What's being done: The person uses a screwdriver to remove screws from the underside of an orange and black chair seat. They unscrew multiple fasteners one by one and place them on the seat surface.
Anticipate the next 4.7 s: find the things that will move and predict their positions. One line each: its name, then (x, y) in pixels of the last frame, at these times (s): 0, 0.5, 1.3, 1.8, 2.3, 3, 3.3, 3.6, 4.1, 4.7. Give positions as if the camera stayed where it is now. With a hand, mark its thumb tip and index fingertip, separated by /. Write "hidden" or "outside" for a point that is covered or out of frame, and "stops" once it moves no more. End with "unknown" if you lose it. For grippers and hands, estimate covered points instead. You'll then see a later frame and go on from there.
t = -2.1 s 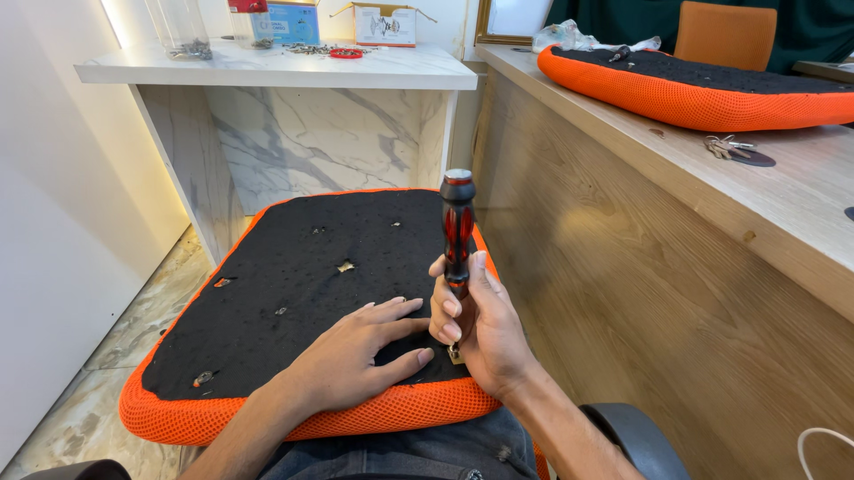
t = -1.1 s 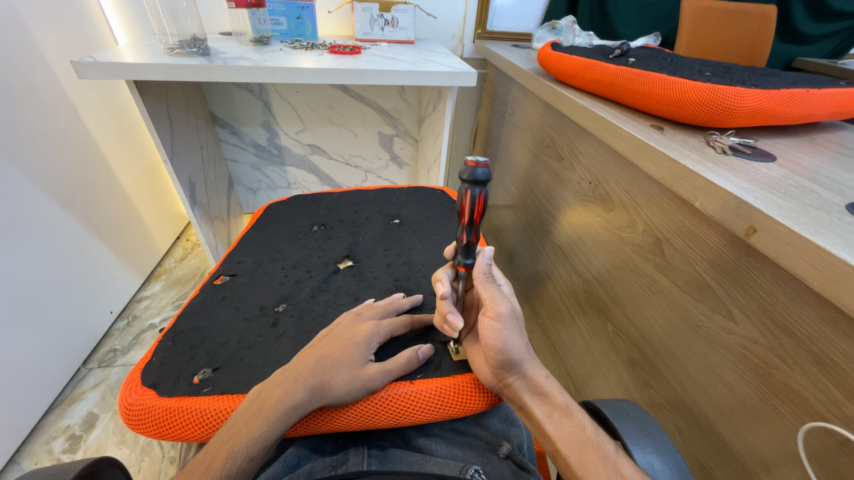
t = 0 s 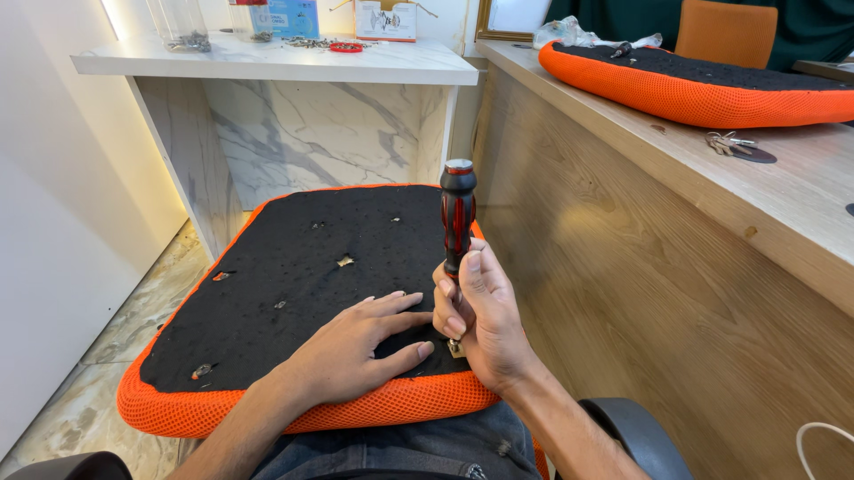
red and black screwdriver: (456, 248) (463, 249) (475, 244) (469, 243) (460, 246) (473, 243) stops
right hand: (476, 249)/(446, 251) (493, 245)/(442, 259) (480, 250)/(453, 256) (491, 241)/(445, 250) (497, 244)/(449, 253) (496, 247)/(457, 246) (496, 245)/(449, 246) (496, 241)/(445, 252) (488, 245)/(447, 249) (499, 247)/(450, 245)

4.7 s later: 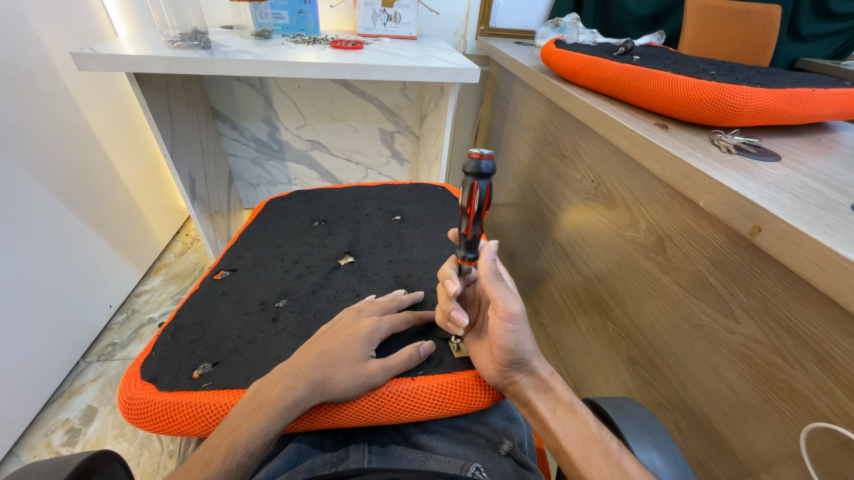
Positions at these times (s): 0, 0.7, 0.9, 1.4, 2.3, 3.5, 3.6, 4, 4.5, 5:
left hand: (425, 352)/(425, 317) (424, 352)/(424, 319) (425, 352)/(423, 319) (423, 352)/(424, 319) (424, 351)/(429, 317) (468, 351)/(458, 338) (468, 350)/(460, 335) (468, 352)/(458, 337) (467, 349)/(456, 340) (460, 341)/(450, 333)
right hand: (501, 245)/(452, 242) (499, 243)/(450, 252) (489, 239)/(441, 254) (498, 243)/(449, 240) (504, 232)/(450, 245) (509, 232)/(459, 241) (510, 241)/(465, 237) (503, 241)/(465, 240) (448, 242)/(432, 211) (506, 191)/(434, 204)

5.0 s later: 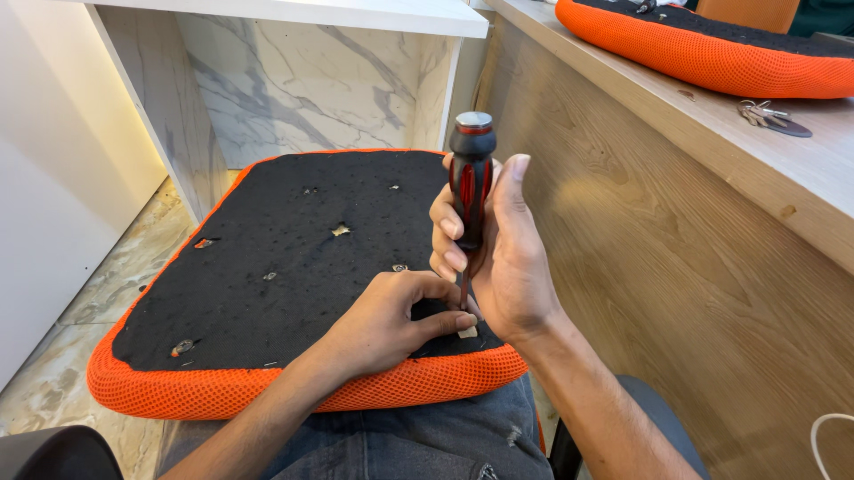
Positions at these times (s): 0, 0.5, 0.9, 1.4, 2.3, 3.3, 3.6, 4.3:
red and black screwdriver: (470, 213) (470, 214) (483, 219) (481, 207) (500, 211) (493, 210) stops
right hand: (532, 160)/(446, 172) (524, 165)/(460, 179) (542, 152)/(452, 186) (513, 209)/(458, 208) (527, 203)/(475, 218) (525, 205)/(466, 214) stops

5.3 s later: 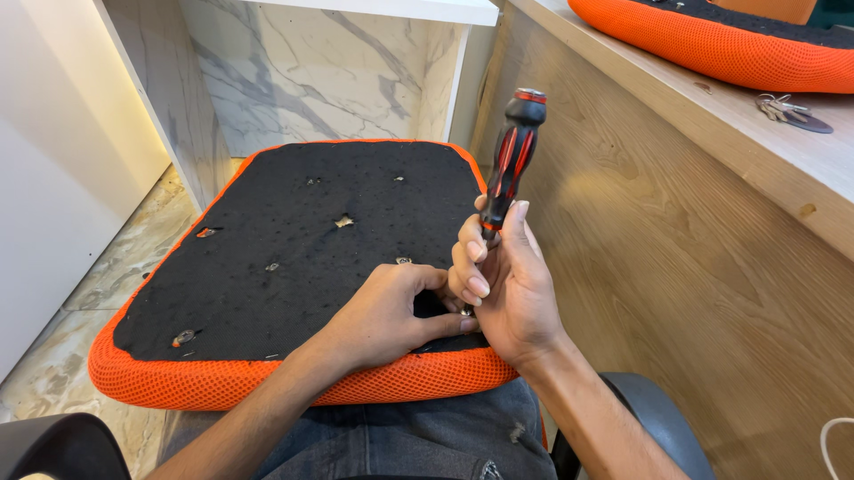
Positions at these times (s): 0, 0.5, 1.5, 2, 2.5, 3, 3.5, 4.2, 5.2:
red and black screwdriver: (499, 201) (501, 203) (493, 201) (498, 204) (522, 204) (519, 202) (525, 203) (520, 203) (511, 202)
silver screw: (466, 313) (468, 314) (479, 319) (481, 314) (483, 309) hidden hidden hidden (479, 313)
left hand: (469, 327)/(457, 310) (469, 328)/(456, 311) (484, 328)/(467, 315) (493, 313)/(482, 296) (494, 322)/(484, 305) (491, 318)/(484, 310) (493, 317)/(488, 305) (489, 317)/(483, 308) (483, 326)/(475, 307)
right hand: (532, 204)/(478, 207) (533, 194)/(473, 210) (521, 204)/(469, 193) (520, 203)/(479, 175) (562, 196)/(493, 195) (560, 192)/(495, 209) (568, 199)/(501, 200) (554, 189)/(495, 213) (545, 201)/(481, 200)

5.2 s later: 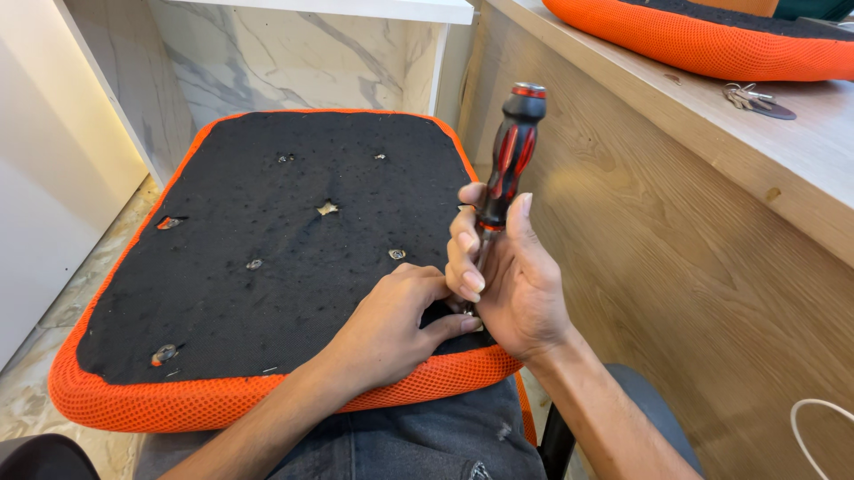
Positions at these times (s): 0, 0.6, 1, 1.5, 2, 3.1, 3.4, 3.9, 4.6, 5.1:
red and black screwdriver: (499, 199) (492, 202) (491, 207) (489, 210) (533, 402) (503, 227) (509, 216) (484, 224) (479, 233) (478, 229)
silver screw: (468, 313) (467, 316) (467, 316) (467, 316) hidden hidden (472, 316) (457, 303) (387, 264) (347, 241)
left hand: (473, 326)/(464, 307) (468, 329)/(457, 318) (469, 331)/(458, 318) (471, 331)/(461, 317) (464, 328)/(455, 315) (468, 309)/(457, 310) (464, 325)/(469, 306) (449, 313)/(452, 299) (366, 258)/(370, 250) (344, 250)/(344, 242)
right hand: (533, 197)/(468, 198) (523, 197)/(466, 213) (525, 192)/(463, 219) (533, 211)/(469, 221) (566, 208)/(475, 218) (544, 208)/(477, 219) (553, 190)/(489, 210) (505, 202)/(476, 206) (487, 205)/(466, 211) (480, 206)/(469, 212)

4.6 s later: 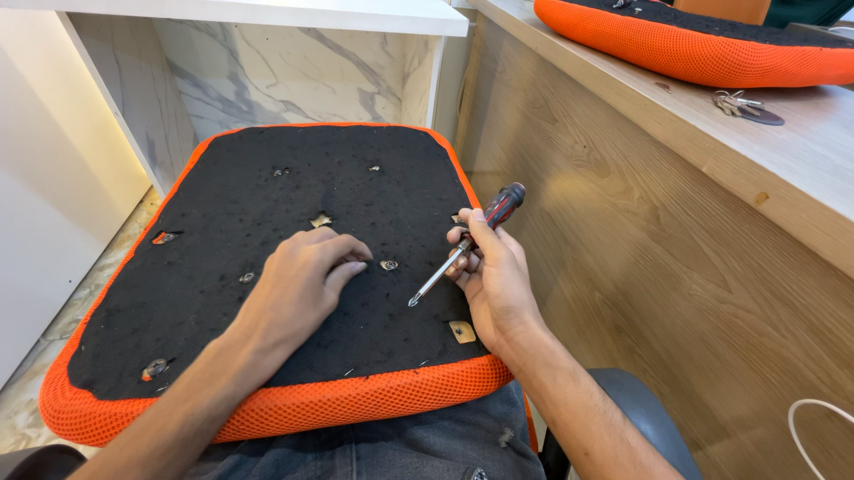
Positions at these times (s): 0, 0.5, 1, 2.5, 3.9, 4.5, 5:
red and black screwdriver: (472, 239) (472, 235) (475, 230) (488, 223) (228, 255) (201, 264) (203, 250)
orange and black chair seat: (300, 267) (300, 267) (303, 266) (342, 264) (324, 274) (325, 278) (304, 267)
silver screw: (376, 272) (337, 250) (331, 261) stops
left hand: (361, 266)/(364, 257) (339, 258)/(339, 250) (213, 234)/(139, 219) (283, 305)/(241, 235) (221, 380)/(232, 357) (223, 381)/(226, 357) (202, 384)/(209, 358)
right hand: (480, 211)/(460, 217) (473, 213)/(462, 218) (483, 208)/(461, 220) (492, 208)/(484, 193) (210, 255)/(211, 211) (169, 273)/(180, 233) (179, 256)/(179, 220)

